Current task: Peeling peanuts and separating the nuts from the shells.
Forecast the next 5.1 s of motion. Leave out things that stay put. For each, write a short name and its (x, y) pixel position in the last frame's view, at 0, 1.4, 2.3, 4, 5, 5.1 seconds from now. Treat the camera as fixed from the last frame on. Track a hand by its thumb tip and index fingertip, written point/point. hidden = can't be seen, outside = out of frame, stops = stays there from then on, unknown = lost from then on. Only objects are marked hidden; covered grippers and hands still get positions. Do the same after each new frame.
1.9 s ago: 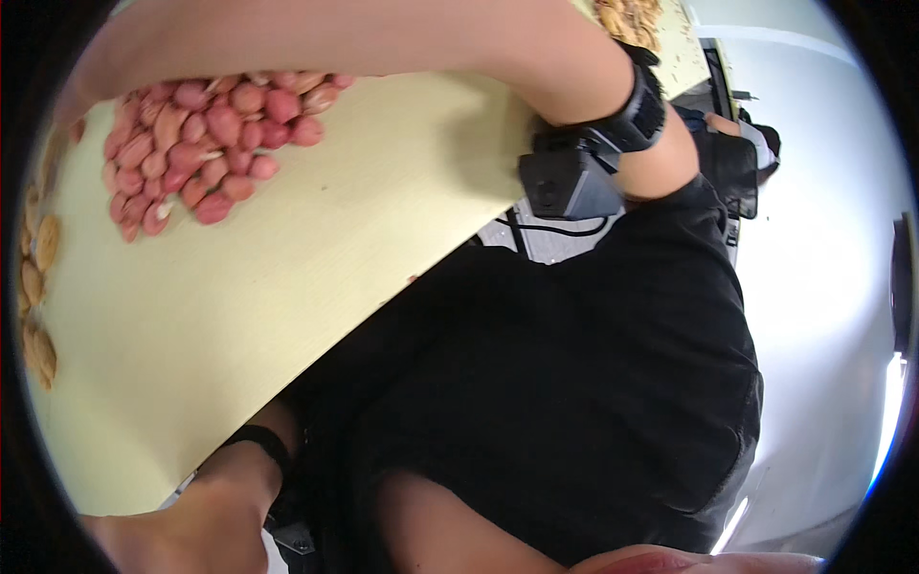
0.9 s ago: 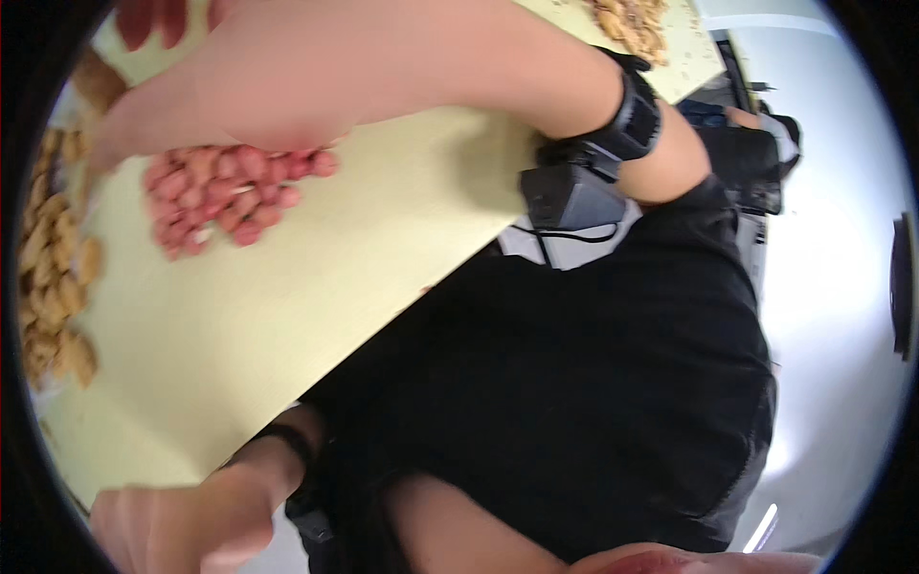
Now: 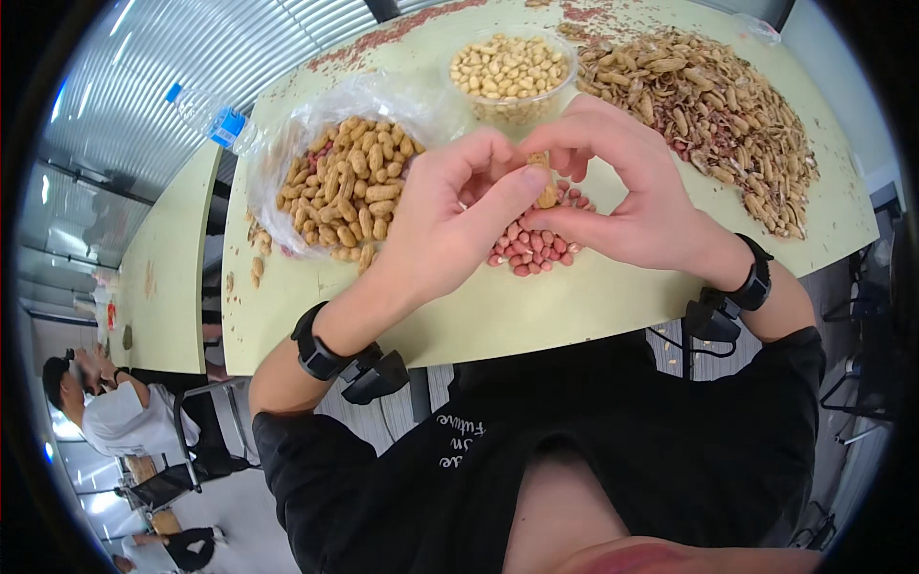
peanut pod shell: (541, 179) (524, 189) (533, 191) (513, 195) (485, 191) (485, 191)
left hand: (534, 175)/(527, 190) (516, 177)/(546, 190) (516, 192)/(522, 171) (505, 177)/(517, 158) (491, 194)/(503, 179) (490, 191)/(502, 177)
right hand: (542, 214)/(525, 152) (533, 207)/(515, 162) (541, 211)/(526, 164) (535, 215)/(510, 158) (497, 234)/(507, 204) (496, 234)/(508, 203)

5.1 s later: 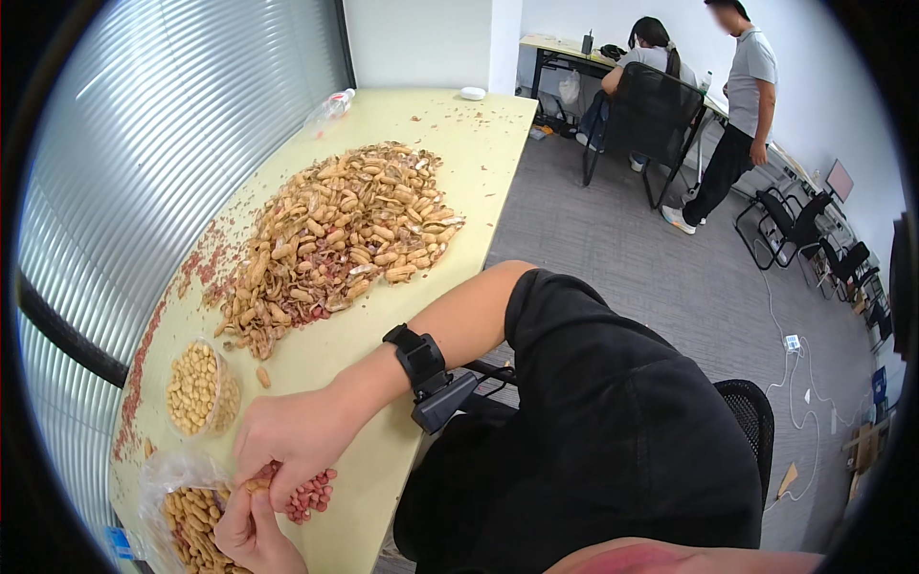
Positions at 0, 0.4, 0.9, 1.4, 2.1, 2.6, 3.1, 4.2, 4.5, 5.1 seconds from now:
peanut pod shell: (257, 485) (240, 474) (244, 474) (247, 476) (248, 474) (247, 476) (244, 473) (246, 470) (245, 464) (253, 451)
left hand: (259, 483)/(257, 465) (231, 481)/(241, 471) (235, 475)/(239, 464) (244, 478)/(245, 464) (245, 479)/(247, 464) (244, 481)/(247, 467) (241, 478)/(242, 460) (241, 476)/(245, 461) (250, 469)/(243, 453) (254, 461)/(253, 444)
right hand: (289, 502)/(274, 478) (266, 484)/(262, 456) (270, 474)/(277, 456) (274, 475)/(281, 457) (273, 475)/(287, 460) (273, 473)/(288, 457) (269, 473)/(285, 460) (269, 474)/(281, 461) (263, 464)/(265, 455) (264, 453)/(280, 450)

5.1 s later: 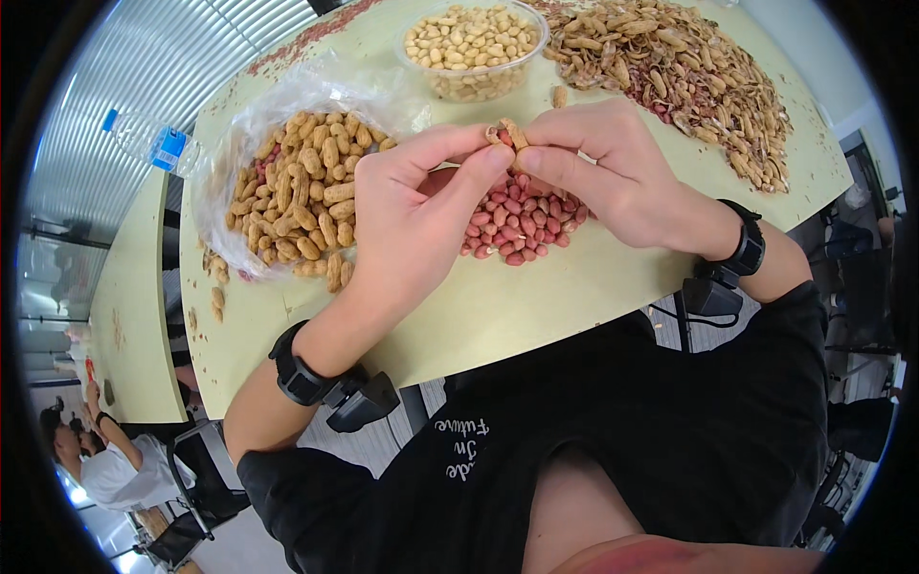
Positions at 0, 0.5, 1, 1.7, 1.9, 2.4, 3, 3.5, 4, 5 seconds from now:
peanut pod shell: (507, 141) (504, 135) (503, 135) (501, 139) (501, 138) (501, 137) (501, 142) (480, 133) (492, 141) (498, 141)
broken-off peanut shell half: hidden hidden hidden hidden (513, 120) (508, 119) (520, 121) (567, 35) hidden hidden
red peanut kernel: hidden hidden hidden hidden (515, 142) (514, 148) (515, 153) (492, 144) (500, 162) (525, 154)
left hand: (500, 150)/(509, 135) (498, 145)/(506, 130) (499, 140)/(504, 127) (496, 141)/(512, 130) (494, 135)/(507, 123) (483, 136)/(504, 127) (485, 136)/(513, 129) (463, 126)/(492, 119) (482, 138)/(508, 123) (491, 143)/(508, 133)
right hand: (531, 154)/(535, 169) (530, 144)/(530, 163) (531, 141)/(532, 169) (533, 143)/(543, 172) (534, 134)/(531, 159) (530, 134)/(526, 160) (544, 124)/(539, 163) (583, 40)/(584, 47) (592, 24)/(587, 20) (526, 162)/(512, 136)

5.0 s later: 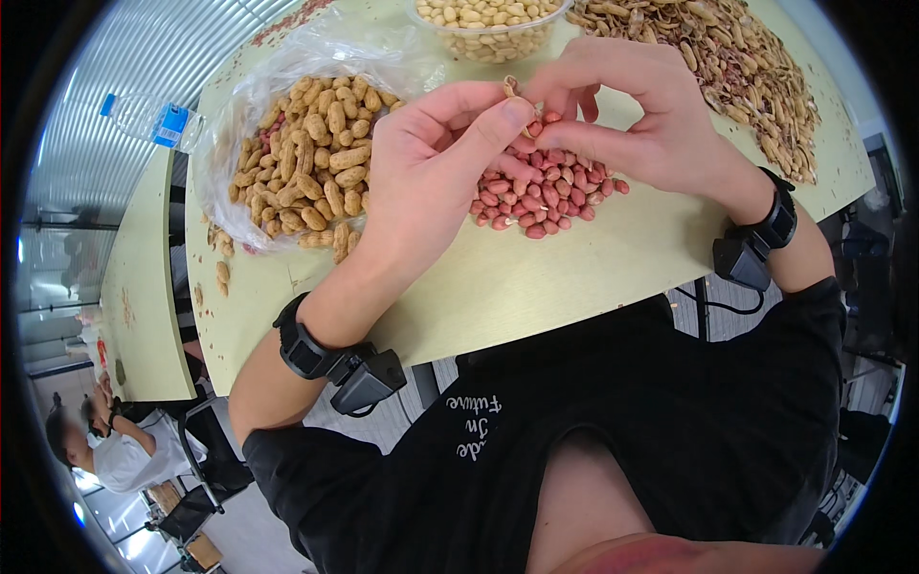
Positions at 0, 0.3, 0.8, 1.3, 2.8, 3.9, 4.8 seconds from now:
peanut pod shell: (520, 103) (499, 82) (492, 83) (524, 107) (533, 119) (528, 115) (500, 97)
left hand: (513, 106)/(531, 95) (494, 92)/(513, 83) (490, 92)/(504, 86) (523, 115)/(532, 102) (534, 131)/(543, 113) (523, 137)/(521, 108) (496, 119)/(490, 90)
right hand: (551, 127)/(536, 98) (554, 119)/(548, 107) (552, 155)/(551, 137) (550, 140)/(547, 118) (565, 132)/(549, 122) (556, 134)/(549, 124) (548, 140)/(535, 114)

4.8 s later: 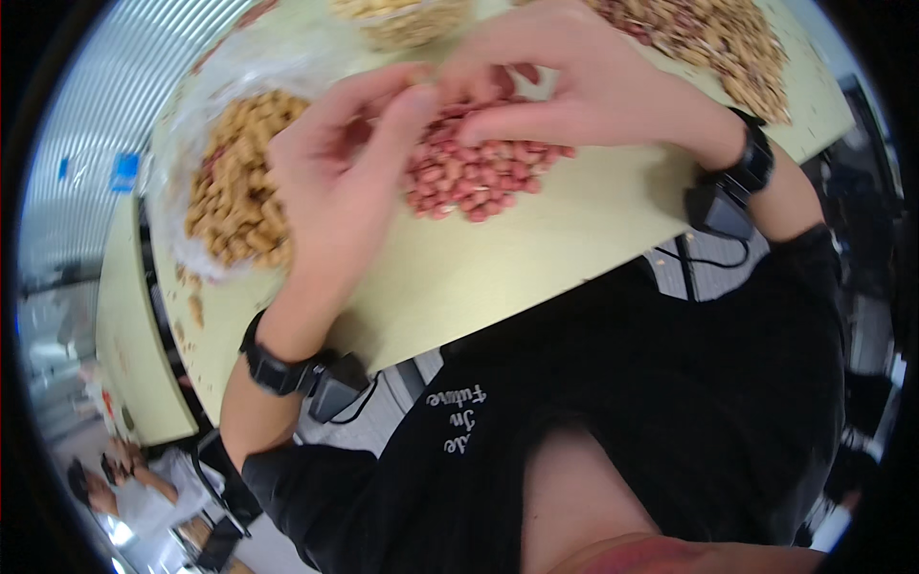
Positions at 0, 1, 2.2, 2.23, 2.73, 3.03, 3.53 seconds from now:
peanut pod shell: (422, 77) hidden (455, 83) (457, 84) (454, 79) (457, 78) (463, 83)
left hand: (419, 101)/(412, 72) (402, 111)/(391, 92) (429, 103)/(429, 77) (429, 106)/(429, 78) (429, 91)/(427, 69) (428, 95)/(429, 69) (435, 101)/(433, 68)
right hand: (476, 112)/(457, 87) (440, 101)/(424, 101) (486, 66)/(469, 62) (489, 66)/(472, 62) (489, 61)/(465, 66) (492, 62)/(467, 65) (489, 79)/(471, 73)

